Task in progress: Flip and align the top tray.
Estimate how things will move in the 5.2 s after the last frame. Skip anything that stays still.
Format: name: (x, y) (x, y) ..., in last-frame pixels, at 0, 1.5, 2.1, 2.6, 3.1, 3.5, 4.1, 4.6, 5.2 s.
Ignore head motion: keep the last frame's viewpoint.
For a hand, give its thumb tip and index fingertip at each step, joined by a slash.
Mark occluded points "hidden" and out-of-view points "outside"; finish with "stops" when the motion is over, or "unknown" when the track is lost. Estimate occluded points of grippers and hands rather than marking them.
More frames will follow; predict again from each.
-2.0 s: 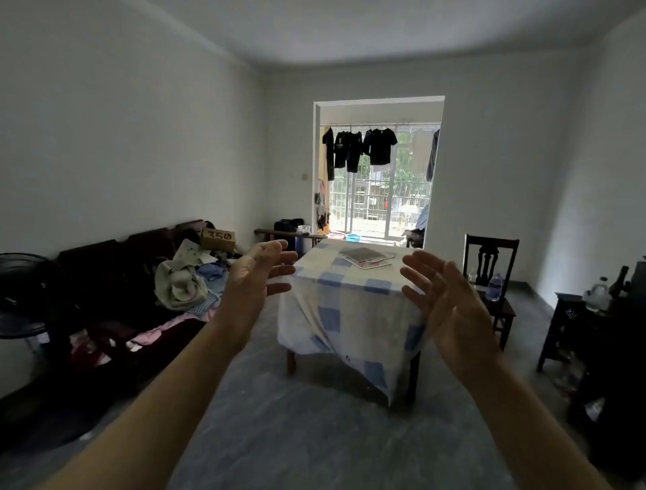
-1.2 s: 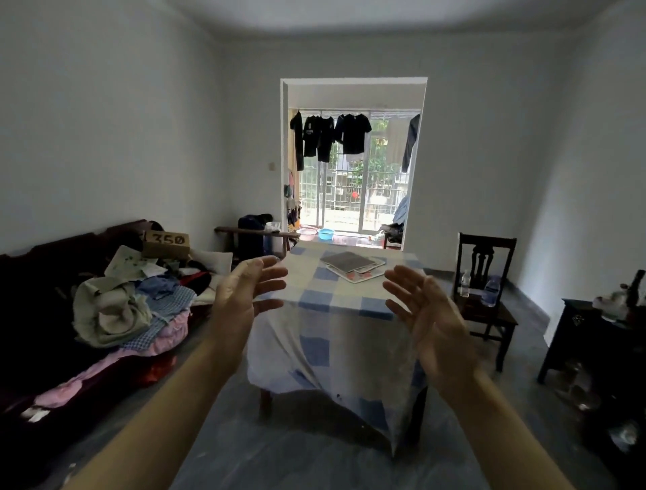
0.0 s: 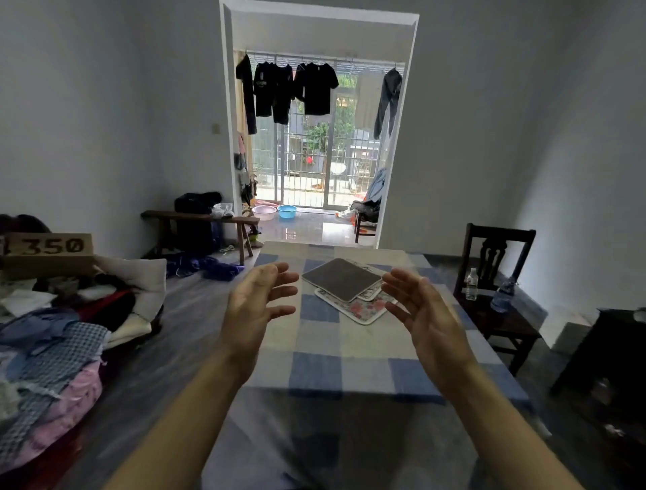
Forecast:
white rose-print tray with grey underside: (341, 278) (341, 278) (341, 278) (341, 278) (340, 275) (333, 270) (337, 259) (347, 264) (362, 280)
left hand: (271, 267)/(289, 265) (331, 239)/(337, 241) (350, 263)/(350, 265) (359, 288)/(355, 285) (350, 292)/(350, 291) (334, 281)/(333, 279) (328, 256)/(328, 253) (335, 237)/(332, 232) (353, 254)/(348, 247)
right hand: (421, 279)/(393, 269) (380, 234)/(372, 236) (372, 259)/(369, 260) (364, 289)/(362, 285) (364, 293)/(361, 288) (355, 284)/(355, 282) (353, 250)/(354, 250) (363, 233)/(364, 233) (387, 253)/(387, 252)

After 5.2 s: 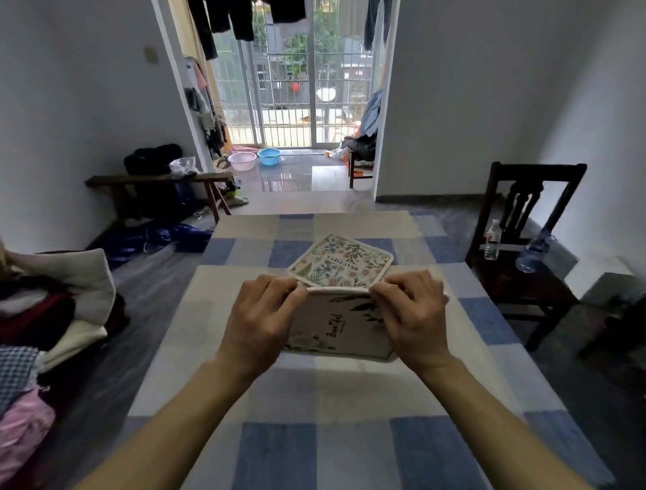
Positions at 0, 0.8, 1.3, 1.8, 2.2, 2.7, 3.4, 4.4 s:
white rose-print tray with grey underside: (336, 323) (331, 365) (332, 365) (333, 369) (330, 366) (330, 371) (329, 379) (334, 388)
left hand: (308, 302)/(298, 283) (292, 328)/(296, 319) (307, 318)/(309, 310) (305, 326)/(306, 319) (307, 323)/(306, 316) (317, 362)/(310, 356) (320, 408)/(293, 420) (284, 387)/(279, 374)
right hand: (378, 287)/(379, 284) (355, 316)/(356, 313) (355, 310)/(355, 309) (360, 324)/(363, 311) (356, 322)/(357, 305) (366, 332)/(359, 316) (343, 334)/(334, 320) (384, 344)/(377, 345)

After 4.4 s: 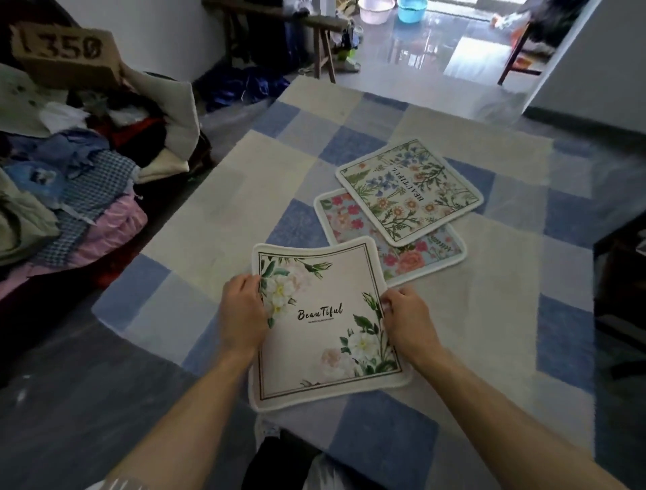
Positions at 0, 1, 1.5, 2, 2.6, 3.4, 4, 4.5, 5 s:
white rose-print tray with grey underside: (322, 317) (325, 335) (323, 329) (318, 329) stops
wildflower-print tray: (410, 190) (410, 190) (410, 190) (410, 190) (410, 190) (410, 190) (410, 172) (413, 165) (413, 165)
light blue tray with pink roses: (389, 242) (389, 242) (389, 242) (389, 242) (389, 242) (377, 244) (385, 228) (390, 213) (390, 213)
left hand: (256, 297)/(257, 282) (267, 277)/(278, 268) (264, 278)/(276, 266) (297, 271)/(299, 254) (326, 235)/(328, 235) (334, 254)/(343, 247) (348, 234)/(347, 231) (350, 226)/(351, 222) (317, 248)/(318, 245)
right hand: (390, 306)/(383, 303) (385, 373)/(383, 361) (384, 366)/(382, 354) (381, 327)/(389, 305) (407, 287)/(404, 276) (404, 281)/(407, 270) (416, 258)/(418, 251) (418, 249)/(419, 240) (381, 285)/(386, 270)

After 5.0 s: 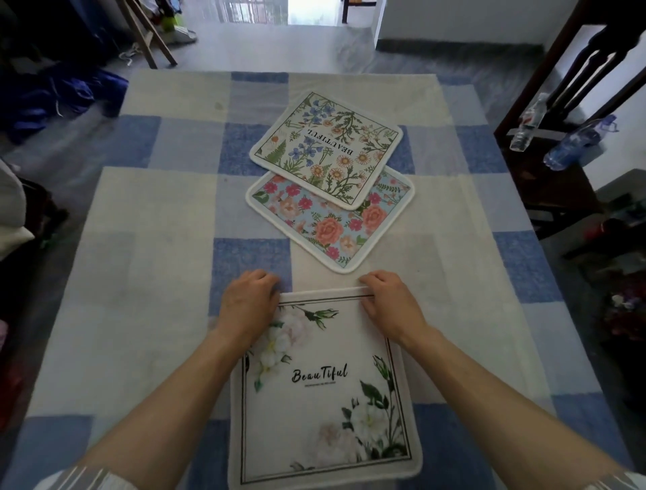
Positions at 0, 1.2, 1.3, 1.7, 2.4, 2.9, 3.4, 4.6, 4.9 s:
white rose-print tray with grey underside: (321, 379) (334, 363) (333, 364) (335, 363) (335, 370) (333, 364) stops
left hand: (277, 290)/(277, 286) (278, 282)/(281, 283) (279, 282)/(281, 283) (277, 299)/(272, 277) (290, 450)/(282, 411) (291, 482)/(290, 450) (286, 485)/(293, 470) outside/(279, 481) outside/(284, 487)
right hand: (364, 297)/(360, 278) (389, 280)/(382, 281) (388, 280)/(382, 282) (382, 299)/(382, 280) (372, 446)/(374, 409) (373, 478)/(370, 443) (394, 472)/(389, 462) (392, 471)/(387, 464) (401, 474)/(396, 469)

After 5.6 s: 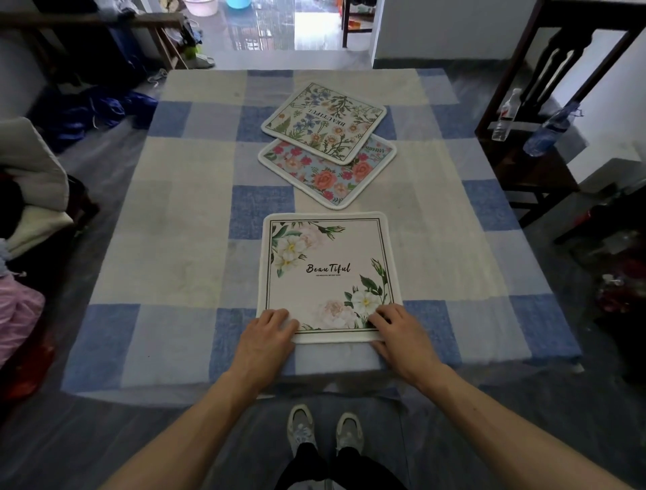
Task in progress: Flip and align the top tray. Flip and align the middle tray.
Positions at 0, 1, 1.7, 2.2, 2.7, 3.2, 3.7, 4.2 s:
left hand: (286, 350)/(290, 331) (265, 262)/(248, 237) (82, 247)/(90, 226) (8, 222)/(22, 207) outside outside (58, 39)/(72, 41) (122, 9)/(136, 13)
right hand: (372, 340)/(369, 316) (355, 275)/(361, 248) (186, 293)/(214, 265) (112, 272)/(134, 242) outside/(1, 185) (29, 118)/(28, 107) (77, 54)/(93, 49) (129, 32)/(147, 31)

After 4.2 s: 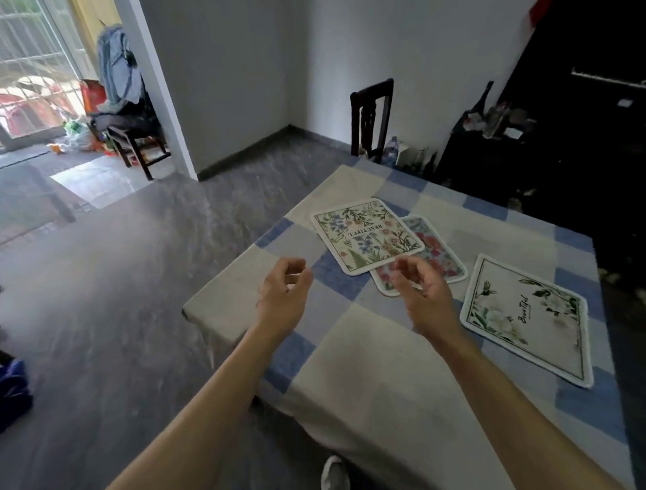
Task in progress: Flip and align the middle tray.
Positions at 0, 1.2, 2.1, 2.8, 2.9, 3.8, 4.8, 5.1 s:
wildflower-print tray: (365, 233) (365, 233) (366, 245) (366, 244) (365, 240) (390, 239) (370, 323) (376, 321)
left hand: (307, 265)/(302, 259) (337, 190)/(335, 190) (333, 214)/(329, 203) (337, 205)/(339, 204) (339, 202)/(340, 200) (375, 203)/(373, 197) (358, 271)/(357, 273) (369, 268)/(372, 267)
right hand: (393, 271)/(395, 259) (369, 187)/(375, 181) (358, 210)/(353, 200) (365, 200)/(364, 201) (370, 196)/(369, 196) (431, 216)/(434, 215) (412, 303)/(413, 300) (416, 292)/(417, 291)

